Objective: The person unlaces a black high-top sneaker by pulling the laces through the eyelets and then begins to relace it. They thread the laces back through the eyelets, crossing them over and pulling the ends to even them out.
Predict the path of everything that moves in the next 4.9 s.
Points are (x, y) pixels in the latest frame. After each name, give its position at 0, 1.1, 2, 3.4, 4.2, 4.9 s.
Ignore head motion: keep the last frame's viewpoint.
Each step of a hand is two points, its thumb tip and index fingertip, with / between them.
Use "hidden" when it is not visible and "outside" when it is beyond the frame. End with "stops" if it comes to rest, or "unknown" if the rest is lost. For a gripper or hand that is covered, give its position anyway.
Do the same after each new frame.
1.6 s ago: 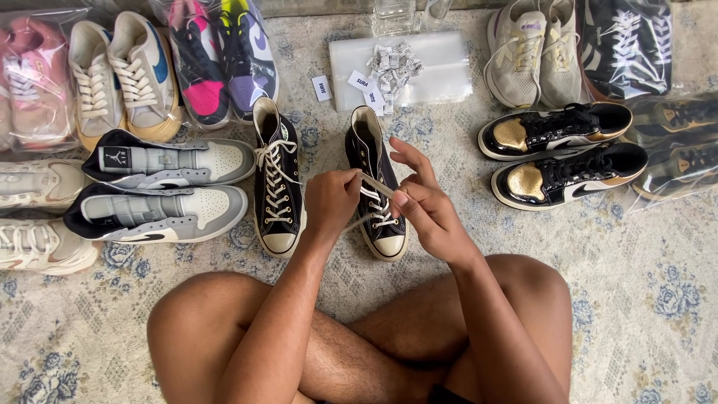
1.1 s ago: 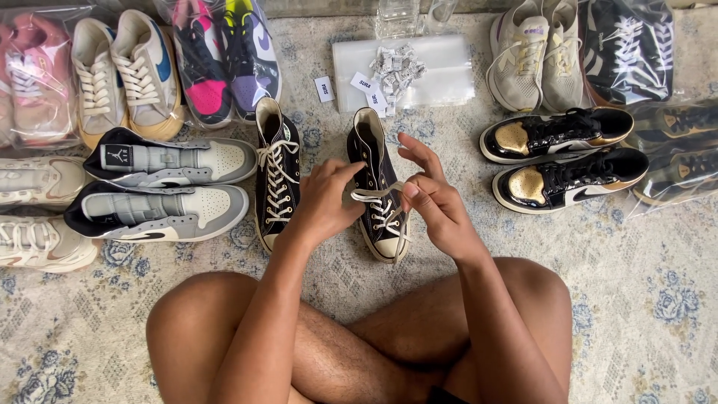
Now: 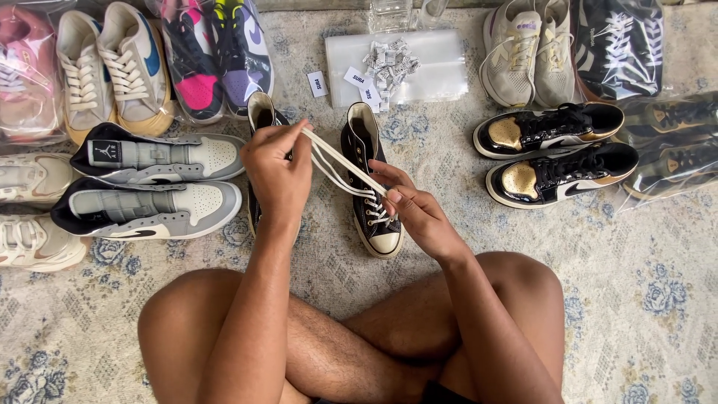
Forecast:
white shoelace: (350, 172) (327, 165) (334, 165) (385, 203) (400, 220) (391, 222)
left hand: (304, 133)/(305, 121) (254, 112)/(248, 101) (268, 111)/(270, 106) (357, 272)/(339, 267) (407, 270)/(390, 274) (377, 203)/(374, 210)
right hand: (394, 194)/(391, 219) (385, 199)/(382, 216) (388, 191)/(382, 208) (442, 171)/(427, 181) (424, 172)/(415, 187) (408, 185)/(407, 197)

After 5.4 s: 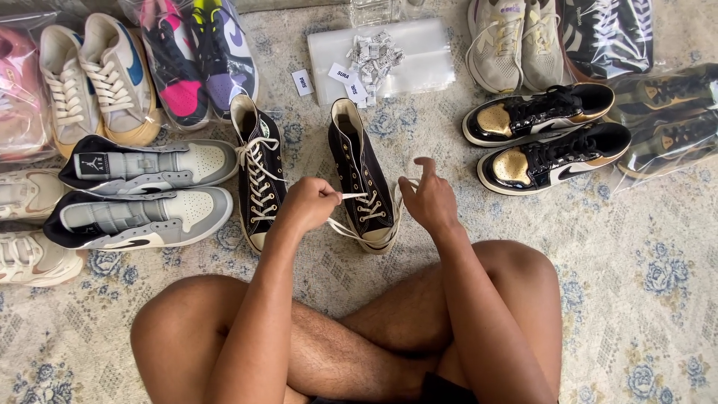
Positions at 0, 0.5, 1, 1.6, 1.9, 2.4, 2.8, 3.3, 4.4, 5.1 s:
left hand: (338, 202)/(337, 206) (339, 182)/(328, 177) (372, 219)/(370, 219) (369, 215)/(364, 210) (366, 218)/(360, 213) (358, 211)/(360, 212) (359, 210)/(359, 211) (358, 213)/(360, 206) (353, 202)/(353, 196) (355, 202)/(353, 197)
right hand: (400, 183)/(414, 168) (384, 210)/(385, 206) (384, 218)/(383, 213) (381, 225)/(388, 216) (381, 225)/(388, 218) (383, 210)/(387, 210) (375, 209)/(381, 211) (374, 205)/(380, 213) (379, 202)/(385, 208) (383, 203)/(387, 205)

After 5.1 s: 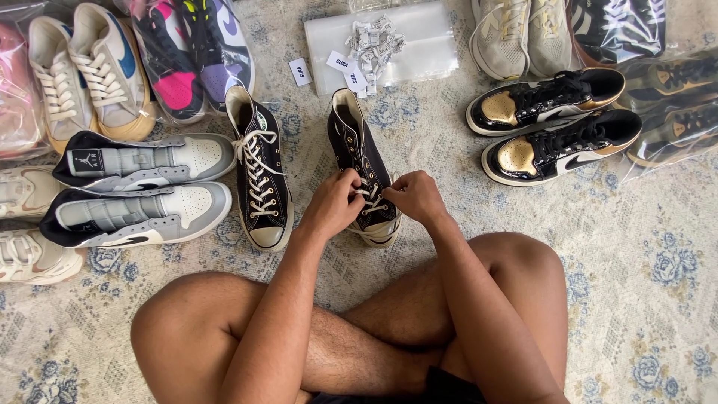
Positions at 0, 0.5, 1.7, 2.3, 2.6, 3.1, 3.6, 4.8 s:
white shoelace: (371, 201) (369, 200) (373, 199) (366, 195) (367, 197) (371, 201) (381, 220) (373, 210)
left hand: (357, 194)/(355, 189) (356, 195)/(353, 192) (364, 175)/(365, 179) (336, 170)/(336, 171) (353, 167)/(342, 174) (358, 190)/(353, 178) (385, 191)/(391, 199) (372, 188)/(367, 178)
right hand: (386, 195)/(389, 197) (380, 199)/(387, 200) (387, 195)/(387, 201) (386, 194)/(388, 201) (388, 194)/(389, 199) (396, 193)/(395, 189) (390, 207)/(388, 201) (384, 194)/(379, 162)

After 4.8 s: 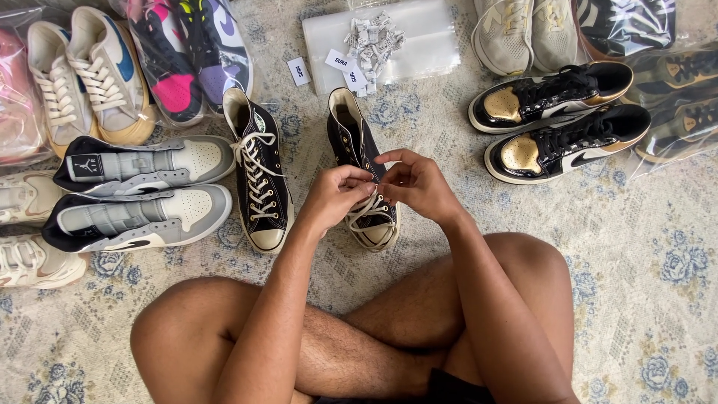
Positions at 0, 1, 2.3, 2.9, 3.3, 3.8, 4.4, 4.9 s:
left hand: (371, 188)/(367, 177) (364, 212)/(366, 206) (365, 190)/(368, 183) (371, 195)/(374, 187) (366, 186)/(369, 179) (360, 186)/(362, 169) (368, 190)/(370, 173) (371, 188)/(368, 173)
right hand: (383, 193)/(378, 161) (382, 207)/(382, 187) (375, 201)/(386, 158) (379, 201)/(378, 159) (374, 194)/(380, 170) (380, 215)/(382, 211) (382, 187)/(383, 175) (378, 179)/(378, 174)

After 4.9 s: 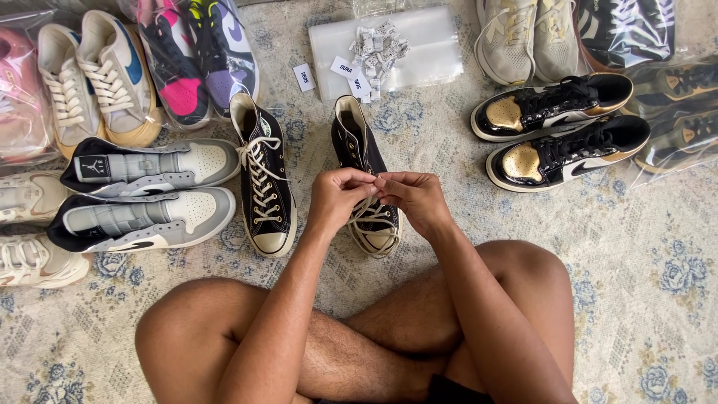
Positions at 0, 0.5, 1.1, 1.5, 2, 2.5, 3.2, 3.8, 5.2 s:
white shoelace: (374, 210) (374, 211) (374, 211) (375, 211) (375, 210) (376, 211) (389, 197) (377, 212) (364, 217)
left hand: (372, 192)/(370, 177) (375, 188)/(372, 174) (371, 188)/(378, 185) (373, 188)/(379, 185) (375, 189)/(381, 185) (376, 190)/(382, 187) (382, 213)/(385, 216) (356, 266)/(361, 266) (370, 245)/(374, 246)
right hand: (379, 183)/(380, 178) (381, 178)/(381, 175) (378, 180)/(379, 176) (380, 178)/(379, 177) (381, 177)/(380, 178) (380, 178)/(379, 178) (406, 161)/(407, 164) (407, 163)/(408, 169) (361, 202)/(356, 213)

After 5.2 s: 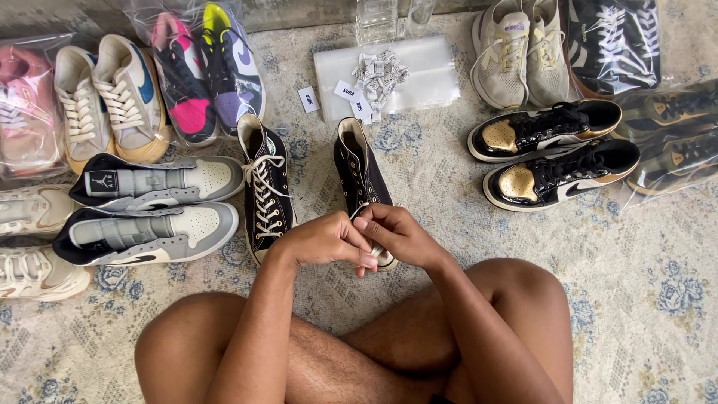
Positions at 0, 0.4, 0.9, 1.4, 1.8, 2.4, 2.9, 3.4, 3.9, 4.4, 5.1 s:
white shoelace: (368, 231) (379, 226) (411, 219) (404, 200) (385, 213) (380, 221) (390, 212) (385, 215) (383, 219) (393, 204) (393, 205)
left hand: (374, 258)/(378, 259) (379, 249)/(384, 249) (380, 250)/(384, 243) (373, 218)/(375, 211) (387, 215)/(388, 209) (389, 217)/(391, 210) (380, 218)/(381, 212) (378, 214)/(377, 210) (377, 215)/(380, 210) (360, 214)/(351, 206) (368, 220)/(369, 204)
right hand: (365, 217)/(361, 228) (379, 204)/(379, 194) (439, 164)/(453, 153) (450, 162)/(460, 153) (399, 188)/(379, 185) (392, 196)/(408, 220) (408, 183)/(416, 217) (401, 193)/(414, 226) (397, 198)/(412, 230) (436, 165)/(440, 201) (427, 169)/(434, 203)

